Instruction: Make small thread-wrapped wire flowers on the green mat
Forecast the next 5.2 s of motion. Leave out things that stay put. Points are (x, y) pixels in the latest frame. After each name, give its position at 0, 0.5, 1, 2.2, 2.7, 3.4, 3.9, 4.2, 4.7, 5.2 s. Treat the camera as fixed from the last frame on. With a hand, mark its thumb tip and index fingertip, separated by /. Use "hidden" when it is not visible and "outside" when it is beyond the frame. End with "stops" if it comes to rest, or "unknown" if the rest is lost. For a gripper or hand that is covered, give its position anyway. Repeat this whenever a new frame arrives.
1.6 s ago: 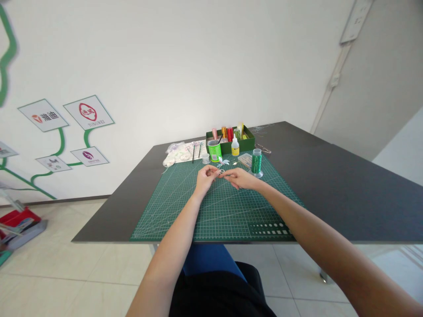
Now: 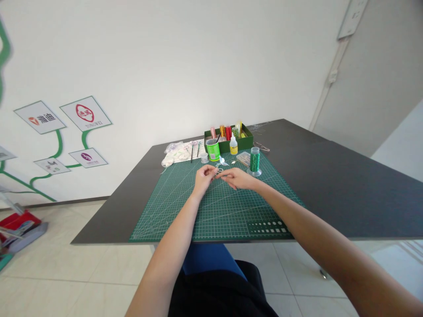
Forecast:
wire flower with pale blue petals: (221, 163) (221, 164) (221, 163) (221, 161) (222, 164) (228, 170) (230, 173) (228, 168) (223, 164) (219, 163)
left hand: (220, 168)/(216, 172) (219, 169)/(215, 171) (219, 169)/(216, 170) (217, 168)/(216, 168) (216, 170)/(217, 170) (220, 173)/(223, 175) (223, 175)/(226, 177) (223, 171)/(223, 173) (219, 166)/(220, 168) (215, 168)/(217, 168)
right hand: (222, 179)/(215, 179) (223, 177)/(217, 177) (224, 176)/(217, 176) (226, 172)/(220, 172) (228, 169)/(224, 172) (235, 160)/(229, 160) (234, 161)/(227, 158) (232, 164)/(228, 164) (229, 171)/(226, 170) (228, 176)/(226, 179)

